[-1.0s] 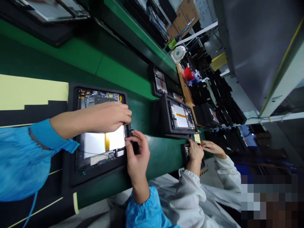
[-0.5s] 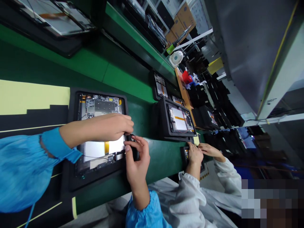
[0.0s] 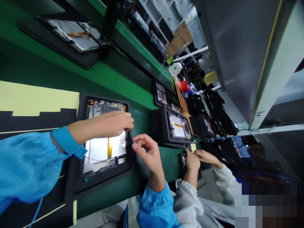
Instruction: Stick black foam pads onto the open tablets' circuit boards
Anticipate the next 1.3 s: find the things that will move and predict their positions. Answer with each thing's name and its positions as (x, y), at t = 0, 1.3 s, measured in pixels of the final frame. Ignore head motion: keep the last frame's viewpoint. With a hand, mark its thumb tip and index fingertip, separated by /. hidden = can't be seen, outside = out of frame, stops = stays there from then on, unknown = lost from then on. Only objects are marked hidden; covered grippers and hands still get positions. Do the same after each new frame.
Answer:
right hand: (132, 144)/(132, 141) (125, 132)/(125, 129)

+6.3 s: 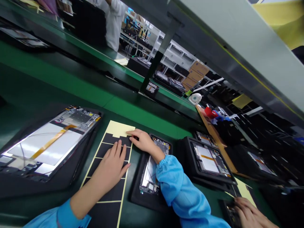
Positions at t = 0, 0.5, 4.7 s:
square black foam pad: (125, 139) (125, 140) outside
left hand: (128, 162)/(125, 146) (128, 162)/(125, 147) outside/(141, 225)
right hand: (130, 139)/(125, 135) (130, 138)/(125, 136) (185, 200)/(186, 180)

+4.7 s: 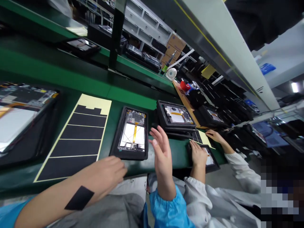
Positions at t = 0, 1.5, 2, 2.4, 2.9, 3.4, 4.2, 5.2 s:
square black foam pad: (80, 198) (111, 156) (113, 154) (104, 156) (104, 154) (104, 153) (118, 173) (118, 167)
small black tape strip: hidden hidden hidden hidden hidden hidden (156, 142) (143, 137)
left hand: (120, 171)/(124, 169) (142, 146)/(143, 146) (140, 144)/(140, 145) (130, 147)/(137, 148) (132, 149)/(136, 146) (132, 148)/(137, 146) (137, 148)/(137, 148) (139, 148)/(139, 151)
right hand: (152, 140)/(156, 130) (148, 153)/(157, 138) (148, 146)/(151, 136) (145, 148)/(146, 137) (143, 147)/(140, 132) (140, 147)/(141, 133) (156, 151)/(158, 145) (146, 145)/(141, 137)

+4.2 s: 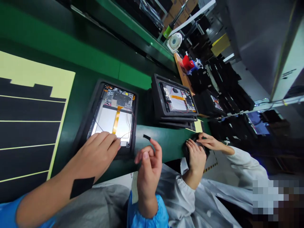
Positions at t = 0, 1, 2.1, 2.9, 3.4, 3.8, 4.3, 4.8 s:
square black foam pad: (82, 187) (84, 176) (85, 170) (112, 132) (107, 126) (97, 122) stops
small black tape strip: (147, 137) (129, 127) hidden (139, 139) (131, 141) (131, 142) (125, 140) (126, 140)
left hand: (118, 145)/(119, 143) (122, 144)/(122, 146) (122, 143)/(122, 147) (137, 125)/(134, 130) (130, 135)/(129, 142) (125, 135)/(129, 142) (128, 133)/(129, 141) (129, 135)/(129, 139)
right hand: (145, 150)/(150, 141) (132, 139)/(126, 128) (136, 117)/(143, 104) (143, 152)/(142, 141) (137, 156)/(132, 142) (141, 155)/(135, 142) (132, 155)/(128, 141) (134, 157)/(128, 142)

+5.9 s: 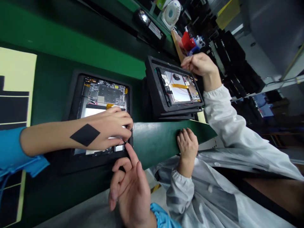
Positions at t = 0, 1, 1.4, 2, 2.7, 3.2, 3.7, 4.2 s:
square black foam pad: (85, 135) (79, 139) (68, 155) (65, 155) (71, 150) (79, 132) (83, 103) (97, 100)
left hand: (128, 140)/(123, 141) (120, 137)/(126, 138) (117, 138)/(116, 139) (103, 141)/(123, 146) (109, 140)/(124, 145) (119, 129)/(129, 134) (122, 105)/(118, 108) (129, 102)/(122, 104)
right hand: (139, 157)/(123, 143) (114, 167)/(123, 143) (126, 147)/(121, 138) (131, 131)/(130, 125) (125, 115)/(119, 112) (125, 112)/(123, 110) (132, 113)/(128, 112) (125, 117)/(124, 119)

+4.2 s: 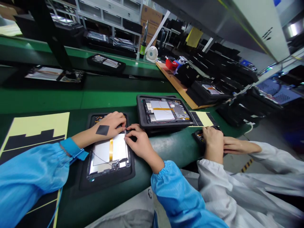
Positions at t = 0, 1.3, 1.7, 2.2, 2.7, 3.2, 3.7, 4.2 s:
square black foam pad: (103, 130) (96, 147) (96, 151) (103, 146) (109, 148) (107, 149) (104, 135) (104, 134)
left hand: (126, 125)/(122, 128) (122, 137)/(127, 137) (121, 148)/(125, 152) (124, 145)/(129, 146) (123, 145)/(127, 145) (124, 144)/(127, 147) (121, 133)/(121, 140) (120, 133)/(124, 138)
right hand: (125, 137)/(124, 139) (126, 127)/(126, 124) (125, 127)/(126, 124) (126, 131)/(122, 130) (104, 146)/(101, 147) (107, 138)/(113, 136) (124, 144)/(129, 143) (125, 140)/(127, 139)

